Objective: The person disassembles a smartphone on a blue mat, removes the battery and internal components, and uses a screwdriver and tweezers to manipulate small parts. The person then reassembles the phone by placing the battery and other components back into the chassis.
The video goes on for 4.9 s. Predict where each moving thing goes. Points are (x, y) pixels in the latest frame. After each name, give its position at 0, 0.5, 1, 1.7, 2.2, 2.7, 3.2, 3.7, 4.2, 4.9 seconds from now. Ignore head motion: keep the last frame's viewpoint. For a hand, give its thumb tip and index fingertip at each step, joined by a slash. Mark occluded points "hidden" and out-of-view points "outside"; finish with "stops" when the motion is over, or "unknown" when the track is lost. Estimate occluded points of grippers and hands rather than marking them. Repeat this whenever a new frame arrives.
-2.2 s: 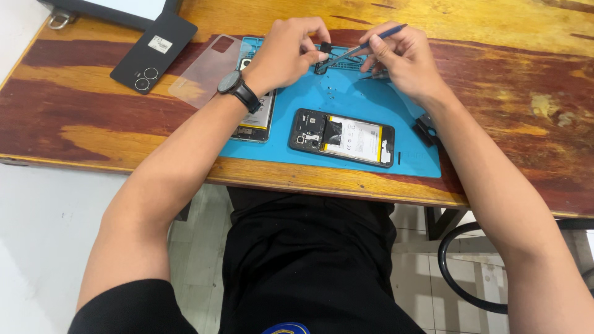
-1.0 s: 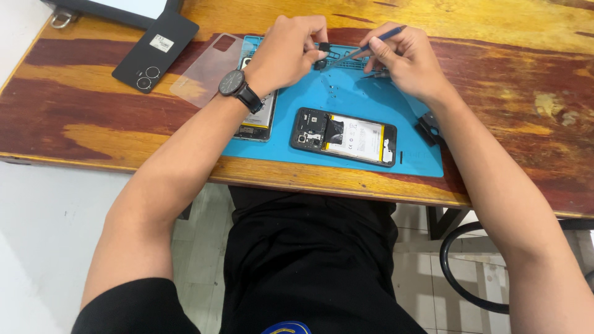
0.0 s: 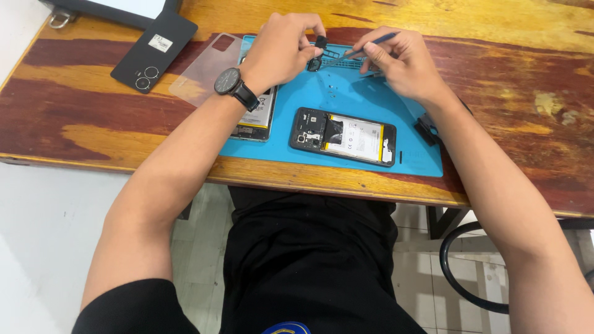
small black phone component: (317, 54) (317, 52) (317, 51) (320, 56) (313, 53) (312, 53) (312, 52) (310, 44) (300, 57) (300, 58)
blue-handled metal pry tool: (365, 48) (362, 47) (362, 43) (364, 44) (358, 43) (354, 46) (352, 51) (363, 44) (357, 78) (351, 89)
left hand: (319, 49)/(320, 39) (317, 48)/(318, 37) (318, 48)/(318, 37) (320, 51)/(315, 41) (313, 47)/(303, 38) (311, 47)/(301, 37) (311, 48)/(301, 38) (309, 41)/(303, 33) (289, 59)/(282, 56) (295, 61)/(280, 51)
right hand: (364, 47)/(355, 49) (364, 47)/(355, 46) (367, 39)/(358, 41) (366, 38)/(358, 42) (361, 38)/(355, 41) (357, 41)/(352, 43) (351, 48)/(349, 51) (368, 39)/(362, 40) (369, 80)/(364, 80) (363, 93)/(353, 87)

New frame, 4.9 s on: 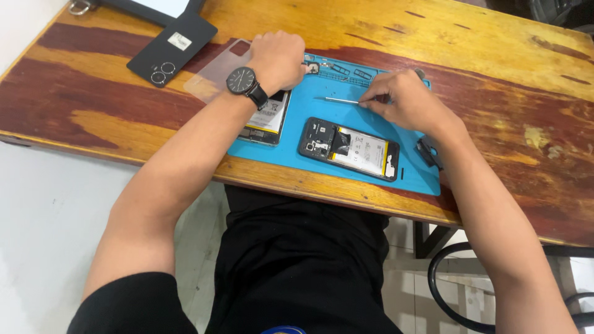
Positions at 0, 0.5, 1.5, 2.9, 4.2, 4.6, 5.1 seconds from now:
blue-handled metal pry tool: (357, 102) (351, 95) (405, 63) stops
gray precision screwdriver: hidden hidden (401, 93) (406, 57) (398, 58) (399, 60) (403, 99)
opened black smartphone with exposed white battery: (349, 149) (349, 149) (347, 153) (331, 145) stops
left hand: (305, 69)/(291, 59) (306, 72)/(292, 62) (343, 172)/(363, 129) (359, 11)/(361, 33) (362, 14)/(357, 39) (367, 25)/(356, 46) (382, 107)/(371, 112)
right hand: (368, 106)/(359, 100) (359, 99)/(352, 94) (398, 97)/(401, 89) (403, 58)/(404, 51) (390, 56)/(393, 48) (391, 58)/(394, 52) (402, 96)/(406, 93)

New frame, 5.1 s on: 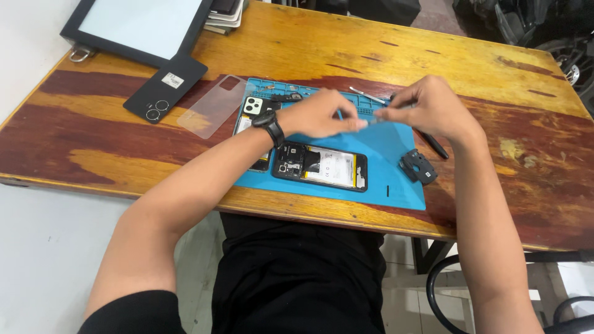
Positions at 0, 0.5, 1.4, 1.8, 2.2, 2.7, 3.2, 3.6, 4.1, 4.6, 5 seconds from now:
gray precision screwdriver: (382, 118) (381, 136) (377, 135) (376, 133) (377, 135) (383, 133) (383, 134) (387, 131) (386, 130) (386, 128) (381, 129)
left hand: (363, 127)/(354, 131) (376, 134)/(355, 153) (330, 94)/(338, 92) (311, 88)/(317, 85) (318, 110)/(330, 100) (322, 123)/(323, 117) (324, 120)/(319, 113) (326, 115)/(319, 114) (338, 98)/(326, 98) (335, 102)/(327, 99) (343, 102)/(331, 101)
right hand: (381, 116)/(385, 113) (384, 133)/(387, 127) (358, 103)/(363, 97) (360, 93)/(354, 97) (359, 108)/(373, 109) (374, 145)/(374, 133) (377, 146)/(377, 133) (384, 143)/(379, 133) (384, 141)/(377, 132) (384, 140)/(378, 130) (366, 126)/(369, 112)

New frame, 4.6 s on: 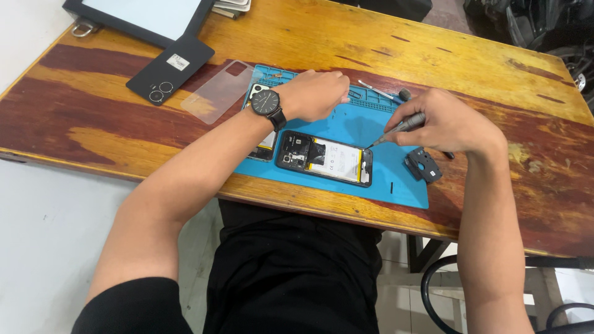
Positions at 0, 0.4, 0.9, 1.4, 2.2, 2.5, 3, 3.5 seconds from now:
left hand: (345, 99)/(337, 95) (354, 99)/(341, 98) (353, 106)/(344, 100) (359, 99)/(351, 98) (369, 103)/(356, 112) (366, 106)/(361, 113) (368, 84)/(359, 102) (368, 84)/(357, 106)
right hand: (394, 140)/(388, 130) (377, 124)/(380, 110) (381, 93)/(375, 108) (376, 95)/(371, 110) (371, 109)/(375, 111) (372, 108)/(376, 109) (369, 103)/(372, 111) (370, 101)/(366, 110)

